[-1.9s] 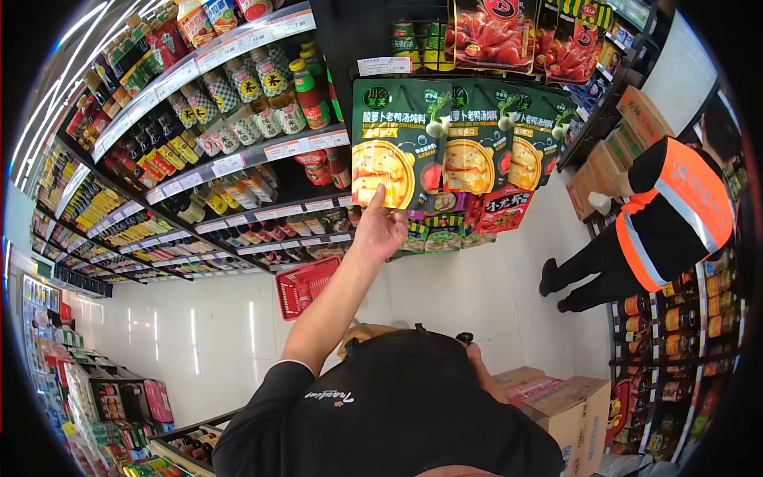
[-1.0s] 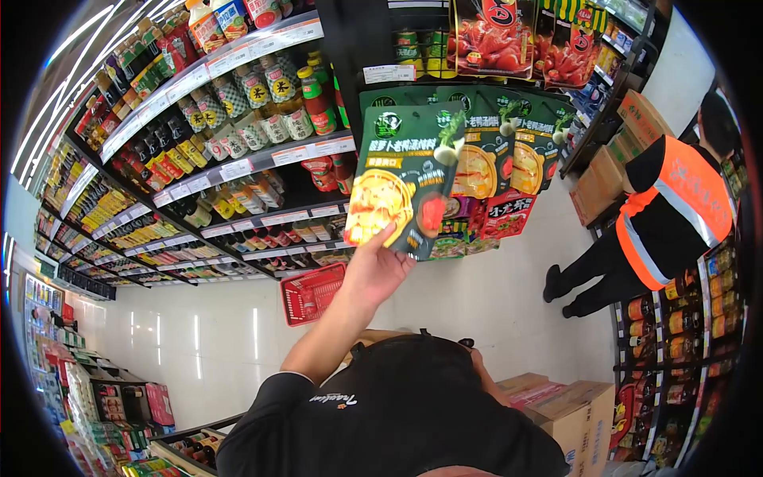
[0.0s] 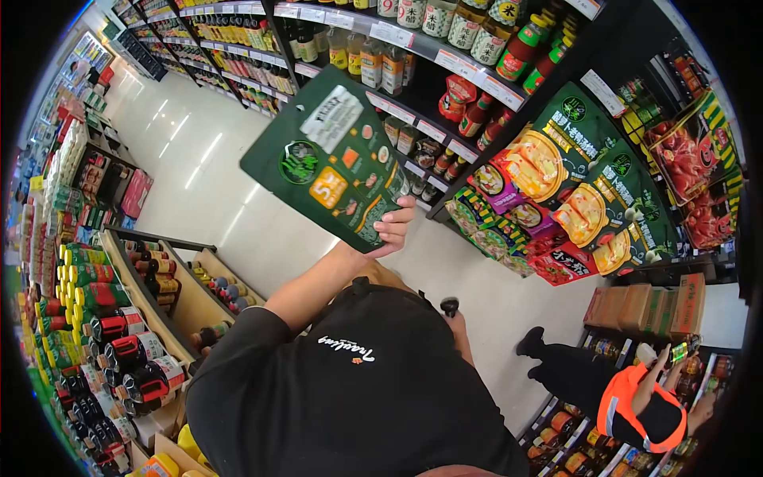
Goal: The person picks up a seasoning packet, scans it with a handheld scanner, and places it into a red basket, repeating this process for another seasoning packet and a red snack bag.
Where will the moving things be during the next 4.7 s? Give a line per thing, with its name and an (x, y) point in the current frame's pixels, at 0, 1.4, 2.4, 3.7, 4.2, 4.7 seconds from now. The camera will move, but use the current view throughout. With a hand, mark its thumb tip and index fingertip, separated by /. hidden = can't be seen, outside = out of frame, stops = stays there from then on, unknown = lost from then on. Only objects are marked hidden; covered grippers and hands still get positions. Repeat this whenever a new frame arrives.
green soup seasoning packet: (334, 161) (334, 197) (289, 231) (338, 188) stops
black handheld barcode scanner: (449, 306) (434, 298) (404, 235) (390, 284) (400, 265) (439, 263)
left hand: (386, 194)/(398, 204) (302, 182)/(303, 184) (266, 199)/(263, 204) (302, 170)/(294, 174) (310, 186)/(305, 189) (350, 168)/(347, 172)
right hand: (440, 313)/(448, 312) (426, 298)/(429, 308) (393, 242)/(401, 249) (376, 285)/(383, 295) (389, 265)/(397, 275) (431, 262)/(433, 272)

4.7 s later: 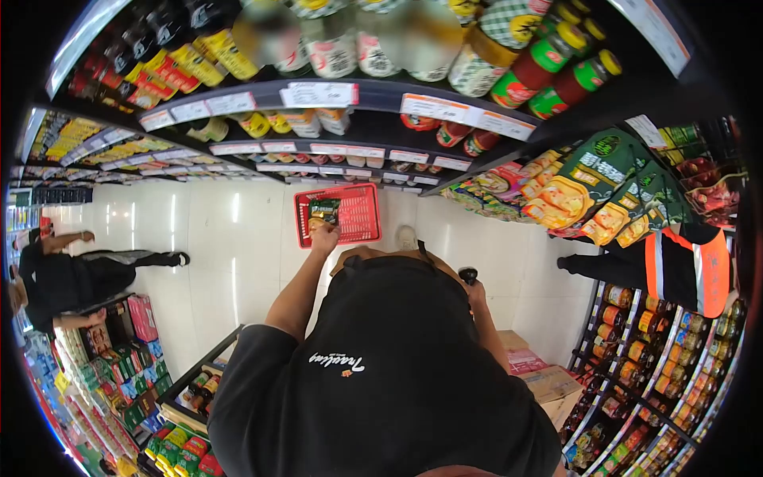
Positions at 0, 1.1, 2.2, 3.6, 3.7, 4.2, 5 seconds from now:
green soup seasoning packet: (584, 181) (583, 178) (588, 208) (277, 172) (265, 169) (266, 162) (278, 137)
black handheld barcode scanner: (469, 275) (490, 243) hidden (444, 242) (443, 245) (441, 243) (430, 178)
left hand: (337, 227)/(334, 228) (541, 211)/(535, 204) (554, 233)/(552, 222) (303, 196)/(334, 227) (285, 194)/(335, 224) (280, 181)/(352, 202) (283, 166)/(325, 201)
right hand: (462, 280)/(465, 284) (480, 249)/(485, 248) (484, 240)/(483, 232) (440, 253)/(446, 252) (437, 255)/(443, 255) (434, 251)/(442, 254) (417, 211)/(405, 176)

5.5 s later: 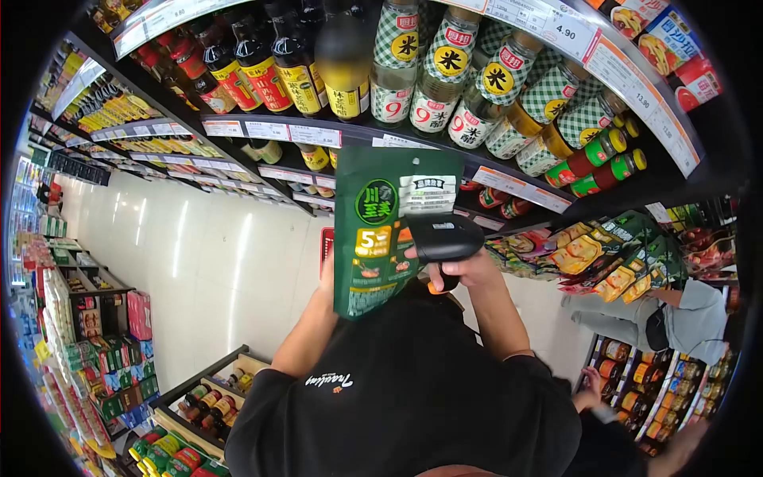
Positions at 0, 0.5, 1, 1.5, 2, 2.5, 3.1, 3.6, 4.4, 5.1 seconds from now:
green soup seasoning packet: (387, 227) (357, 226) (299, 236) (260, 220) (254, 218) (318, 365) (330, 282) (337, 237) (355, 257) (355, 257)
black handheld barcode scanner: (444, 240) (386, 249) (405, 302) (401, 326) (405, 341) (470, 359) (455, 313) (464, 374) (479, 349) (517, 360)
left hand: (335, 230)/(385, 225) (336, 271)/(337, 255) (272, 260)/(286, 254) (255, 282)/(249, 271) (253, 283)/(249, 274) (314, 382)/(306, 383) (320, 302)/(314, 305) (339, 265)/(328, 262) (343, 289)/(336, 288) (440, 319)/(431, 314)
right hand: (446, 268)/(420, 225) (382, 277)/(381, 251) (413, 322)/(421, 302) (395, 355)/(399, 336) (390, 367)/(396, 342) (461, 362)/(466, 369) (447, 325)/(456, 329) (455, 380)/(462, 385) (471, 357)/(478, 359) (511, 366)/(512, 371)

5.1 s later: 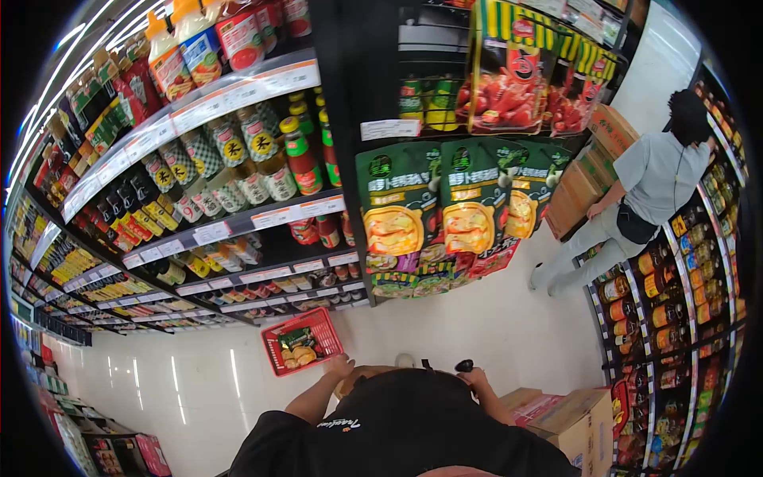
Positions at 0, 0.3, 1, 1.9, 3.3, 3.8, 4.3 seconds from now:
green soup seasoning packet: (473, 197) (473, 197) (473, 197) (474, 198) (326, 397) (292, 431) (310, 402)
black handheld barcode scanner: (465, 366) (480, 371) (482, 350) (547, 317) (467, 331) (380, 343) (344, 354)
left hand: (354, 361)/(348, 361) (407, 374)/(406, 371) (400, 358)/(397, 358) (481, 240)/(476, 234) (373, 366)/(392, 368) (320, 413)/(347, 416) (306, 388)/(326, 367)
right hand: (459, 374)/(468, 379) (473, 380)/(481, 386) (476, 357)/(483, 362) (547, 324)/(553, 327) (467, 340)/(477, 338) (386, 351)/(389, 352) (360, 363)/(340, 362)

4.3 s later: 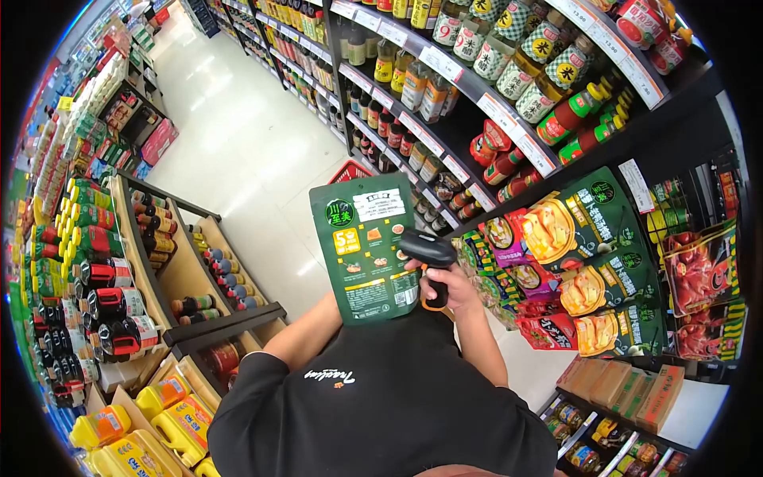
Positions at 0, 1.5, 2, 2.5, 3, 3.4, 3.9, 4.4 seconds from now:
green soup seasoning packet: (367, 248) (330, 153) (328, 149) (328, 135) (310, 145) (285, 198) (276, 245) (322, 216)
black handheld barcode scanner: (428, 252) (324, 127) (338, 149) (354, 173) (391, 211) (395, 322) (400, 250) (399, 293)
left hand: (376, 235)/(410, 242) (300, 97)/(327, 96) (312, 98)/(337, 100) (314, 86)/(339, 87) (305, 86)/(331, 88) (279, 164)/(286, 174) (267, 215)/(269, 229) (314, 174)/(301, 180)
right hand: (430, 273)/(416, 252) (308, 151)/(317, 133) (314, 166)/(328, 160) (334, 188)/(342, 181) (381, 214)/(382, 220) (388, 316)/(386, 324) (387, 253)/(393, 262) (385, 292)/(389, 301)

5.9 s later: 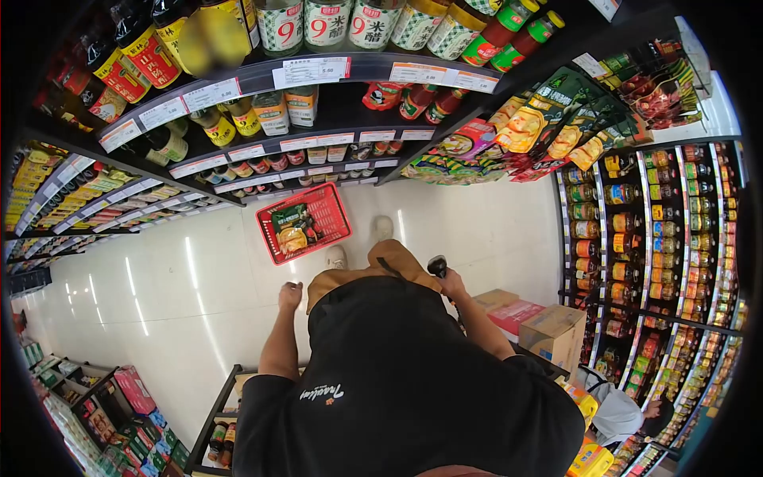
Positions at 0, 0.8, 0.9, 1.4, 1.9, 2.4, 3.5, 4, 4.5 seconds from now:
green soup seasoning packet: (598, 143) (598, 143) (598, 143) (598, 143) (605, 141) (603, 142) (518, 188) (466, 257) (445, 316)
black handheld barcode scanner: (438, 267) (483, 259) (487, 255) (506, 247) (502, 252) (514, 249) (500, 244) (487, 229) (501, 221)
left hand: (301, 283)/(296, 287) (357, 260)/(347, 263) (363, 256)/(354, 260) (548, 189)/(544, 182) (599, 150)/(592, 137) (598, 149)/(590, 145) (528, 180)/(532, 182) (467, 230)/(481, 216) (439, 288)/(447, 272)
right hand: (432, 276)/(440, 275) (476, 266)/(478, 267) (482, 262)/(483, 263) (503, 254)/(505, 257) (501, 257)/(501, 261) (511, 252)/(511, 259) (498, 250)/(500, 253) (486, 241)/(488, 238) (509, 233)/(500, 232)

